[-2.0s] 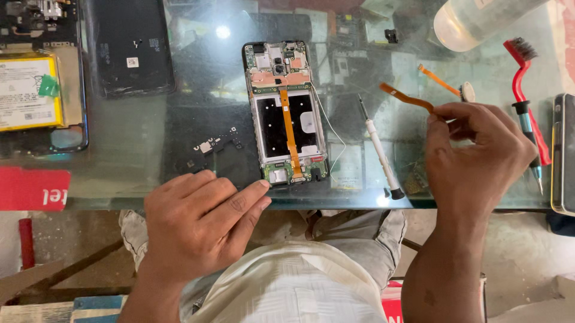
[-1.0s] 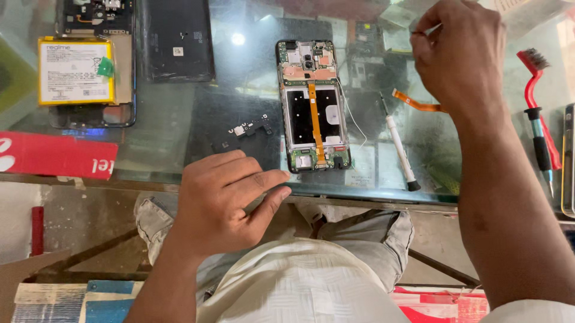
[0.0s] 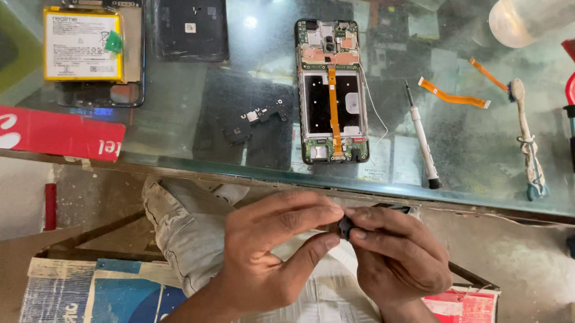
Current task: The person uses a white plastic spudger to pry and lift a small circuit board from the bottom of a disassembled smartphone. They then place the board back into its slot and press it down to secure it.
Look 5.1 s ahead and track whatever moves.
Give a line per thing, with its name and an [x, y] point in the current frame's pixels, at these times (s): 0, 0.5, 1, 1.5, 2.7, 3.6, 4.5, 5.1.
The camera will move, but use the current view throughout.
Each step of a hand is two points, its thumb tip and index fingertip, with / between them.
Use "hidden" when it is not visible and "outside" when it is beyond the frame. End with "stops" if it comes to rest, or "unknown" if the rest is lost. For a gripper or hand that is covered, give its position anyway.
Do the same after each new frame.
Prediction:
small black phone component: [345, 226] [333, 216] hidden hidden [330, 149] [336, 148] stops
left hand: [334, 238]/[334, 214] [325, 218]/[328, 199] [310, 196]/[311, 180] [308, 149]/[323, 133] [321, 161]/[323, 145] [327, 163]/[327, 145] [326, 161]/[331, 142] [321, 163]/[330, 140]
right hand: [349, 223]/[359, 231] [341, 221]/[351, 214] [358, 193]/[374, 192] [375, 158]/[379, 154] [376, 161]/[384, 159] [360, 173]/[363, 156] stops

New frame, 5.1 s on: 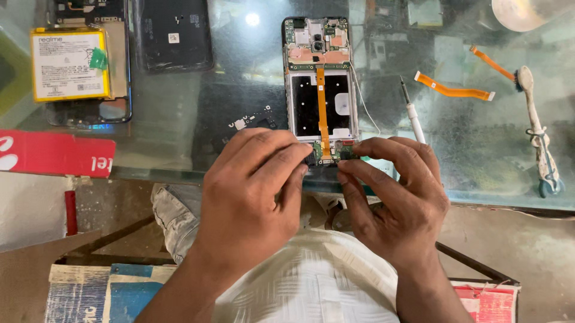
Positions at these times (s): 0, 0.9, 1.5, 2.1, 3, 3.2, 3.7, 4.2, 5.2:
left hand: [300, 170]/[306, 147] [307, 155]/[300, 151] [303, 164]/[301, 143] [302, 164]/[301, 152] [307, 158]/[309, 145] [303, 163]/[309, 152] [304, 158]/[303, 152] [293, 157]/[310, 133] [299, 153]/[306, 143]

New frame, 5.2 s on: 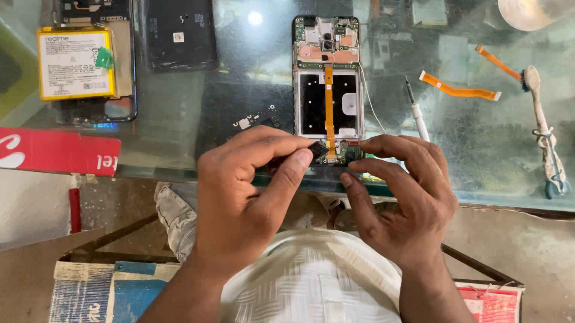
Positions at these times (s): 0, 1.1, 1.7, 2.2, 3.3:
small black phone component: [317, 150] [322, 155] [310, 144] [331, 167] [230, 153]
left hand: [302, 152]/[309, 142] [306, 151]/[305, 155] [297, 145]/[295, 144] [314, 167]/[314, 167] [231, 163]/[228, 159]
right hand: [350, 176]/[358, 163] [348, 176]/[353, 165] [349, 177]/[354, 165] [347, 176]/[357, 161] [407, 198]/[424, 199]

